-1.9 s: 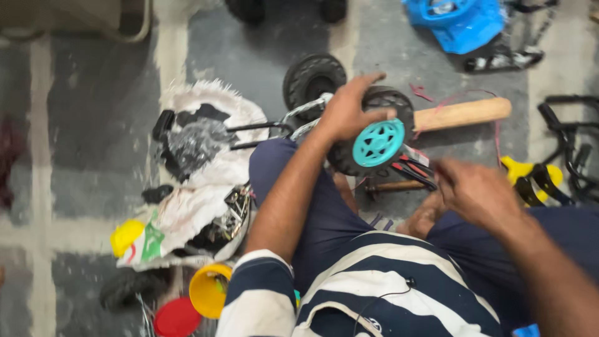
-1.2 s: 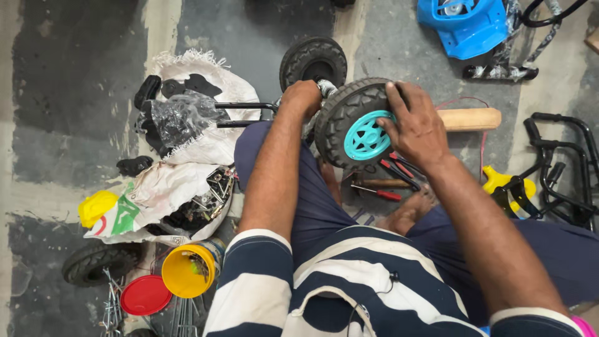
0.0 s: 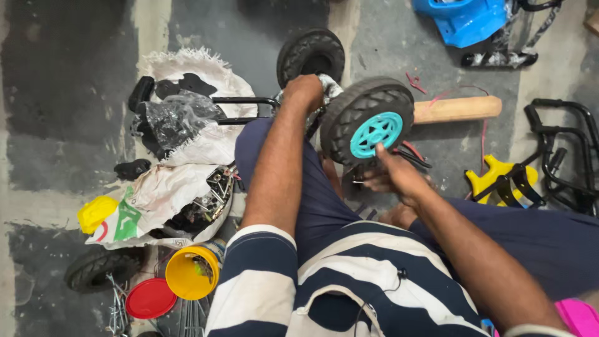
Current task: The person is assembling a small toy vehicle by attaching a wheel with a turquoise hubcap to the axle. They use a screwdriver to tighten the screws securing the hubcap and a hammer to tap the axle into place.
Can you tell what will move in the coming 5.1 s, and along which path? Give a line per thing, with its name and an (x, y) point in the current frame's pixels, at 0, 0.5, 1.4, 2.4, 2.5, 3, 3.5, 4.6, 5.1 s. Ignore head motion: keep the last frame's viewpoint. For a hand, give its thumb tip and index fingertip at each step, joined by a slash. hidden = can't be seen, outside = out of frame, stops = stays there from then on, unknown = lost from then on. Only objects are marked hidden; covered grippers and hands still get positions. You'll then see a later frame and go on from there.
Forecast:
toy vehicle frame with two wheels: (322, 97) (320, 96) (304, 69) (337, 95) (337, 95) (318, 77) (324, 46) (328, 33) (329, 41)
wooden block: (453, 110) (453, 110) (453, 110) (453, 110) (453, 110) (453, 110) (453, 110) (441, 75) (446, 83)
left hand: (312, 100)/(314, 91) (309, 104)/(313, 96) (311, 72)/(310, 78) (420, 106)/(413, 90) (404, 112)/(394, 105) (328, 155)/(318, 157) (315, 101)/(334, 112) (342, 106)/(346, 124) (351, 106)/(349, 119)
right hand: (369, 149)/(398, 133) (353, 165)/(385, 111) (383, 188)/(391, 167) (394, 189)/(405, 170) (396, 183)/(408, 165) (388, 174)/(400, 154) (380, 179)/(392, 159) (392, 98)/(392, 84) (437, 119)/(459, 98)

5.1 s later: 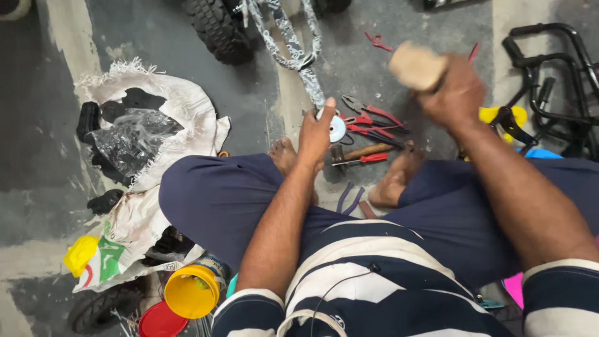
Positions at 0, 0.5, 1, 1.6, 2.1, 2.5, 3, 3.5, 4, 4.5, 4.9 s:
toy vehicle frame with two wheels: (292, 42) (286, 41) (287, 36) (296, 23) (311, 22) (307, 22) (301, 31) (288, 60) (288, 35) (271, 16) (212, 11)
wooden block: (421, 71) (432, 113) (438, 175) (467, 133) (485, 117) (386, 146) stops
wooden-handled hammer: (360, 152) (360, 152) (360, 152) (360, 152) (360, 152) (360, 152) (352, 169) (383, 195) (436, 197) (445, 195) (435, 189)
left hand: (329, 102)/(330, 114) (320, 102)/(324, 112) (333, 84)/(346, 88) (355, 66)/(374, 74) (367, 61)/(388, 78) (362, 58)/(385, 66) (335, 52)/(347, 56) (319, 55)/(326, 57) (321, 20)/(328, 31) (326, 26)/(321, 22) (270, 16)/(256, 6)
right hand: (416, 95)/(435, 71) (393, 99)/(418, 59) (382, 135)/(376, 87) (387, 128)/(433, 64) (387, 121)/(427, 48) (380, 134)/(388, 111) (356, 172)/(358, 167) (380, 208)/(390, 186) (423, 204)/(425, 196) (424, 191)/(427, 185) (418, 196)/(420, 188)

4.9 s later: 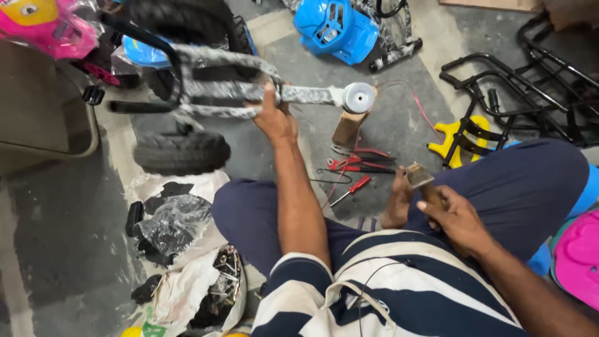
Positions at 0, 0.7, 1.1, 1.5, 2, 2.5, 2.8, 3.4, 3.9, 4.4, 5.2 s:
toy vehicle frame with two wheels: (234, 91) (267, 97) (265, 97) (265, 98) (265, 99) (267, 95) (264, 96) (277, 111) (296, 120) (300, 120) (314, 127)
wooden block: (350, 125) (350, 125) (350, 125) (350, 125) (350, 125) (350, 125) (350, 125) (350, 125) (350, 125) (350, 125) (414, 124)
wooden-handled hammer: (431, 197) (414, 156) (399, 134) (410, 130) (416, 116) (425, 112) (414, 126) (363, 191) (382, 195) (388, 203) (400, 186)
left hand: (273, 88)/(263, 84) (305, 96)/(291, 95) (304, 96)/(292, 96) (302, 97)/(289, 97) (301, 98)/(288, 98) (302, 94)/(290, 95) (301, 93)/(288, 94) (290, 110)/(298, 105) (290, 118)/(301, 112) (299, 122)/(309, 118) (319, 122)/(322, 122)
right hand: (420, 208)/(422, 202) (409, 155)/(413, 139) (405, 133)/(415, 116) (396, 135)/(404, 123) (410, 128)/(420, 109) (403, 123)/(414, 111) (408, 134)/(415, 116) (370, 193)/(369, 188) (389, 193)/(387, 190) (392, 186)/(402, 165) (408, 139)/(425, 113)

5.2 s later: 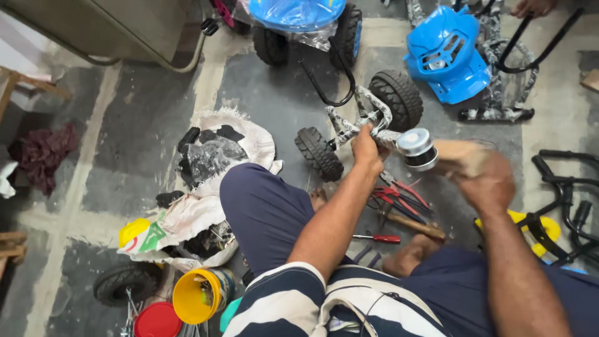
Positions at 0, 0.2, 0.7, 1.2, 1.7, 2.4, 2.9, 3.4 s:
toy vehicle frame with two wheels: (363, 126) (361, 127) (356, 131) (354, 123) (358, 137) (376, 142) stops
wooden block: (459, 157) (487, 152) (471, 161) (482, 149) (494, 171) stops
left hand: (370, 124)/(373, 126) (372, 138)/(364, 129) (360, 149)/(358, 141) (349, 145)/(346, 144) (350, 163)/(337, 161) (280, 172)/(263, 153) (287, 181)/(282, 167) (419, 189)/(411, 159)
right hand: (452, 175)/(482, 157) (507, 159)/(532, 169) (484, 184)/(502, 196) (453, 180)/(473, 167) (425, 217)/(434, 196) outside outside outside

